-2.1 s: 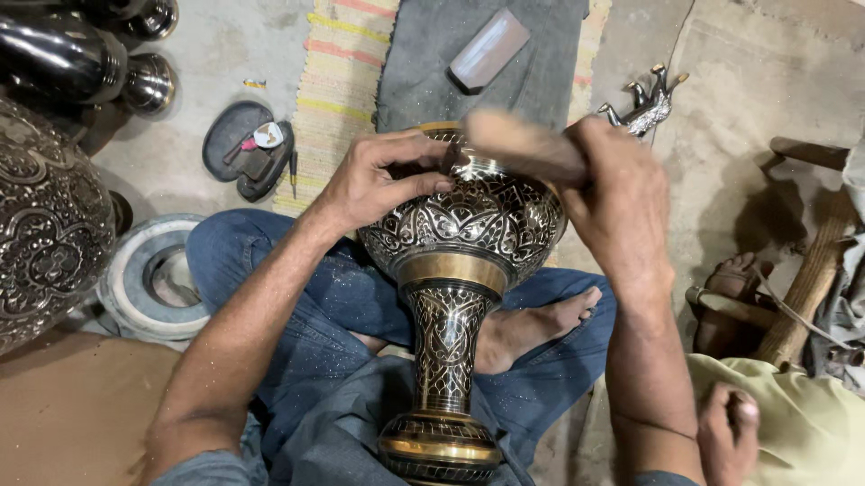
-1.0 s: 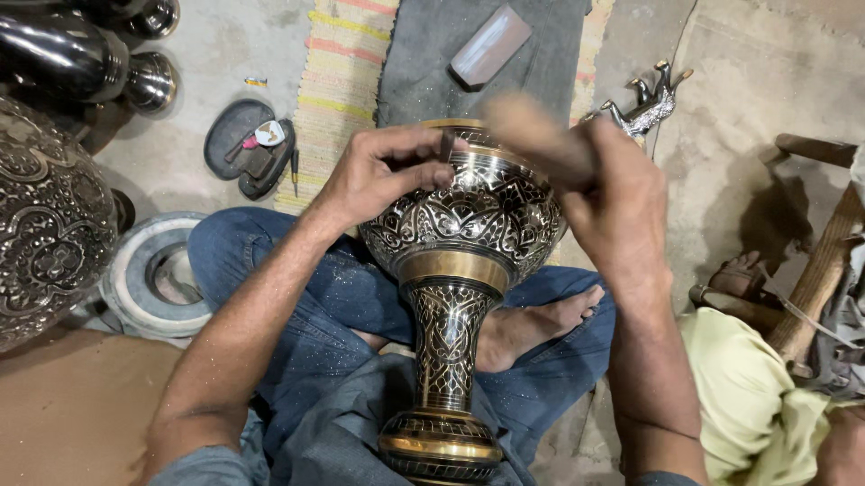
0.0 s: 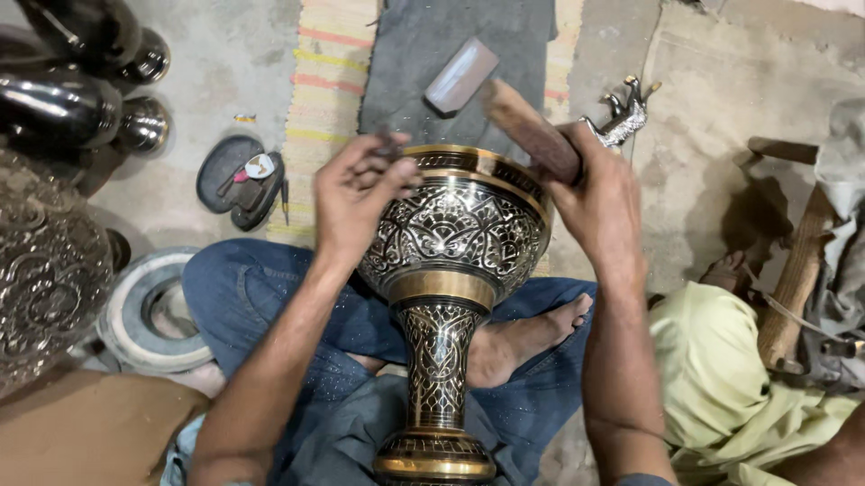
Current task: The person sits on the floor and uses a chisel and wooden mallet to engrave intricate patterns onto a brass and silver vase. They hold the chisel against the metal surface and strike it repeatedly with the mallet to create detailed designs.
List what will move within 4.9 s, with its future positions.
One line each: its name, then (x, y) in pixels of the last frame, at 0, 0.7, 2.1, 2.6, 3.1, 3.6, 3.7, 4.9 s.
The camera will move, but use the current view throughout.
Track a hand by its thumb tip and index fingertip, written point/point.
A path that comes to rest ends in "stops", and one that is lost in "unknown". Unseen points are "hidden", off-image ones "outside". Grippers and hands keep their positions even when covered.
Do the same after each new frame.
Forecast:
wooden mallet stick: (547, 146) (570, 237) (575, 219) (608, 225) (576, 244) (567, 239) (590, 240) (620, 239)
small dark metal chisel: (385, 146) (420, 143) (507, 187) stops
left hand: (409, 166)/(407, 138) (425, 163)/(430, 131) (487, 209)/(508, 179) (486, 210)/(504, 180) (488, 213)/(510, 186) stops
right hand: (545, 180)/(558, 135) (543, 236)/(556, 231) (564, 237)/(586, 213) (561, 246)/(584, 235) (560, 251)/(587, 236) (563, 266)/(591, 242) (563, 265)/(592, 243) (574, 245)/(605, 236)

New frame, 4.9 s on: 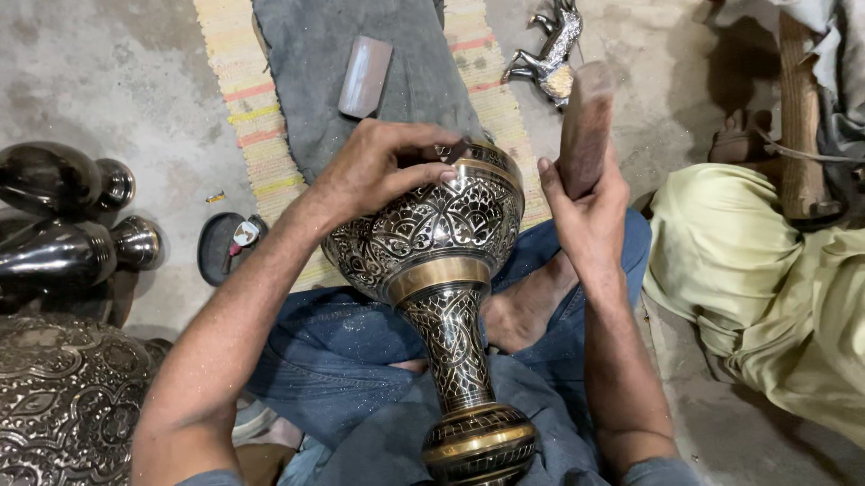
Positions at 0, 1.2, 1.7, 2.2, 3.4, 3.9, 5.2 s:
wooden mallet stick: (582, 149) (525, 162) (515, 162) (518, 168) (544, 158) (578, 151) (526, 142)
small dark metal chisel: (456, 151) (444, 147) (441, 159) (440, 162) (448, 153) (448, 154) (433, 152)
left hand: (447, 178)/(457, 144) (435, 179)/(444, 143) (436, 182)/(448, 148) (436, 185)/(450, 151) (437, 180)/(452, 146) (438, 181)/(448, 146) (426, 179)/(432, 142)
right hand: (542, 175)/(568, 152) (531, 187)/(539, 149) (526, 167)/(540, 164) (530, 194)/(537, 161) (525, 185)/(543, 165) (530, 171)/(552, 159) (524, 166)/(536, 140)

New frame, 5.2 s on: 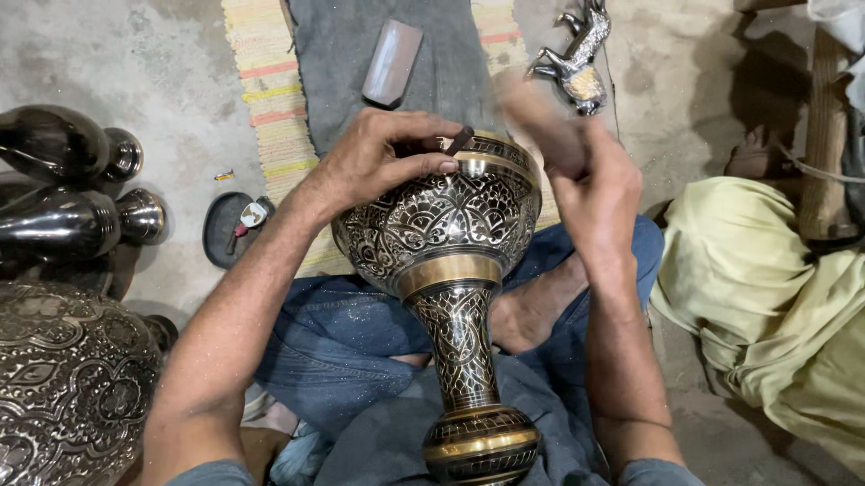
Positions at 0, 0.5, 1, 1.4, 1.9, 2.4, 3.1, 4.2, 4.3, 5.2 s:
engraved black and brass vase: (447, 259) (445, 260) (446, 256) (447, 256) (446, 254) (444, 252) (442, 258) (437, 261) (442, 263) (470, 268)
wooden mallet stick: (554, 138) (546, 150) (580, 138) (585, 143) (595, 137) (581, 141) (528, 146) (556, 187) (557, 192) (530, 41)
small dark metal chisel: (458, 142) (455, 143) (456, 141) (456, 143) (455, 131) (463, 144) (441, 146) (357, 165) (363, 166) (458, 131)
left hand: (450, 169)/(458, 131) (445, 168)/(457, 131) (445, 168)/(457, 132) (446, 169)/(457, 134) (448, 162)/(457, 126) (451, 169)/(464, 134) (436, 168)/(449, 133) (382, 179)/(362, 155) (388, 174)/(368, 150) (476, 151)/(458, 129)
right hand: (549, 162)/(565, 136) (541, 175)/(559, 153) (546, 183)/(561, 156) (544, 175)/(565, 149) (540, 162)/(563, 149) (544, 185)/(560, 153) (540, 172)/(551, 132) (535, 189)/(531, 196) (533, 194)/(528, 197) (525, 63)/(530, 24)

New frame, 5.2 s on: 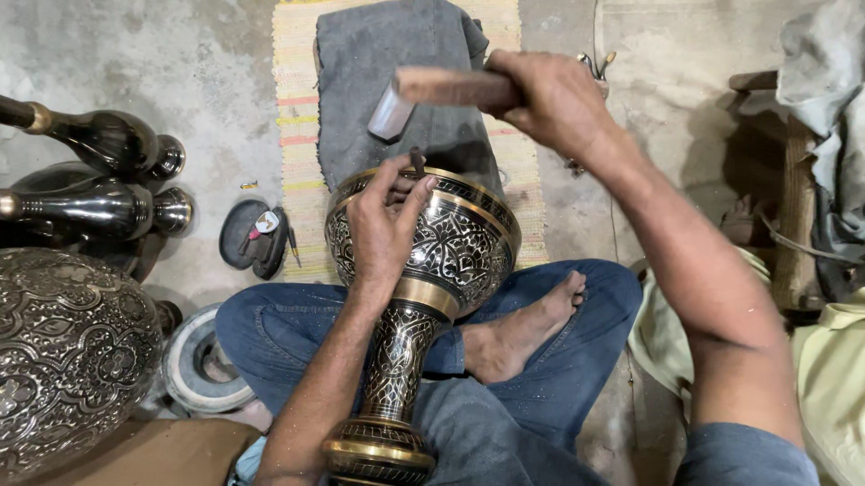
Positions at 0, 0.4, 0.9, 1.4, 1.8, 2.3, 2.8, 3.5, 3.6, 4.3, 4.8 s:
wooden mallet stick: (493, 90) (491, 106) (492, 113) (487, 99) (491, 97) (492, 102) (507, 99) (503, 107) (489, 86) (496, 118) (504, 120)
right hand: (489, 108)/(492, 76) (498, 115)/(488, 80) (499, 121)/(496, 97) (491, 131)/(496, 106) (501, 122)/(502, 95) (503, 125)/(499, 105) (500, 107)/(497, 80) (496, 114)/(496, 91) (491, 114)/(495, 87) (498, 129)/(497, 101) (495, 127)/(498, 104)

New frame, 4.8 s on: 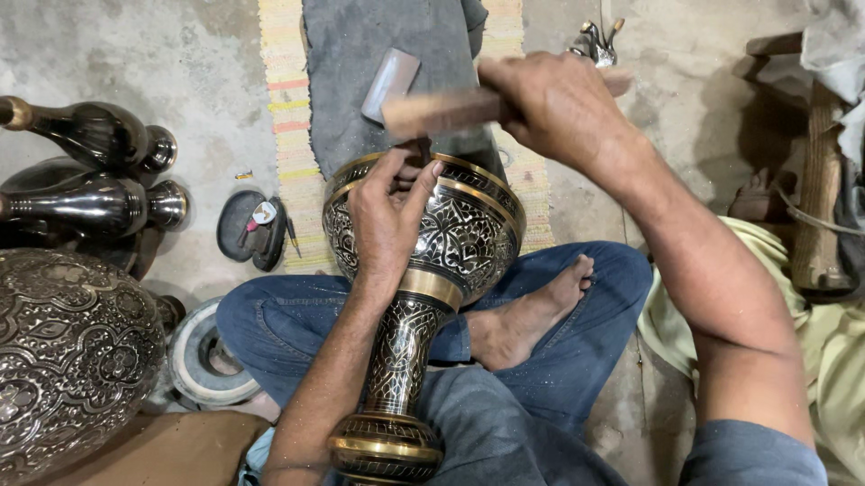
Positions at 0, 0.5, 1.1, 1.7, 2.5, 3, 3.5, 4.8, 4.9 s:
wooden mallet stick: (503, 101) (508, 96) (516, 100) (527, 192) (563, 202) (548, 205) (584, 200) (569, 205) (544, 204)
small dark metal chisel: (423, 151) (420, 160) (420, 160) (482, 169) (485, 173) (485, 179) (488, 178) (490, 178) (479, 176)
left hand: (435, 166)/(425, 154) (433, 172)/(416, 155) (432, 171)/(417, 168) (466, 195)/(478, 163) (471, 198)/(486, 169) (472, 200)/(486, 171) (472, 201)/(487, 173) (470, 198)/(490, 167) (469, 194)/(486, 164)
right hand: (494, 109)/(497, 84) (497, 102)/(499, 74) (505, 101)/(501, 78) (525, 225)/(543, 181) (546, 220)/(558, 199) (547, 220)/(564, 205) (542, 220)/(564, 208) (551, 226)/(568, 208) (554, 223)/(573, 207)

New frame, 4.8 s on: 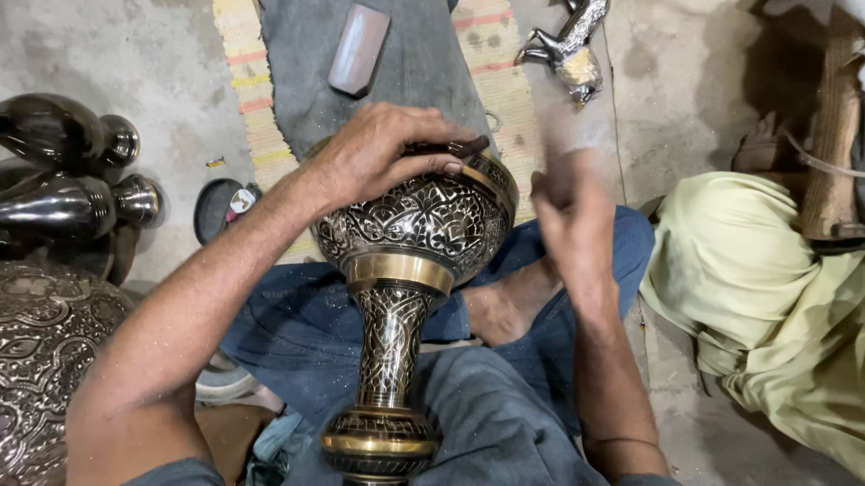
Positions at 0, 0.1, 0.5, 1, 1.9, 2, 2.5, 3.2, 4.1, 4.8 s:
wooden mallet stick: (561, 169) (534, 170) (574, 179) (561, 149) (507, 89) (499, 87) (513, 119) (501, 113) (507, 127) (551, 72)
small dark metal chisel: (473, 147) (461, 146) (477, 157) (453, 129) (422, 141) (422, 142) (424, 154) (428, 146) (434, 161) (431, 142)
left hand: (454, 171)/(472, 135) (452, 167)/(468, 132) (458, 175)/(471, 145) (449, 162)/(454, 132) (432, 168)/(417, 139) (431, 168)/(417, 136) (433, 169)/(418, 151) (435, 169)/(423, 140) (440, 179)/(427, 150) (437, 171)/(424, 141)
right hand: (544, 193)/(560, 171) (546, 190)/(565, 170) (539, 190)/(559, 179) (548, 181)/(566, 154) (520, 114)/(525, 79) (519, 122)/(523, 87) (514, 129)/(523, 87) (513, 130)/(523, 96) (521, 140)/(528, 109) (513, 125)/(525, 90)

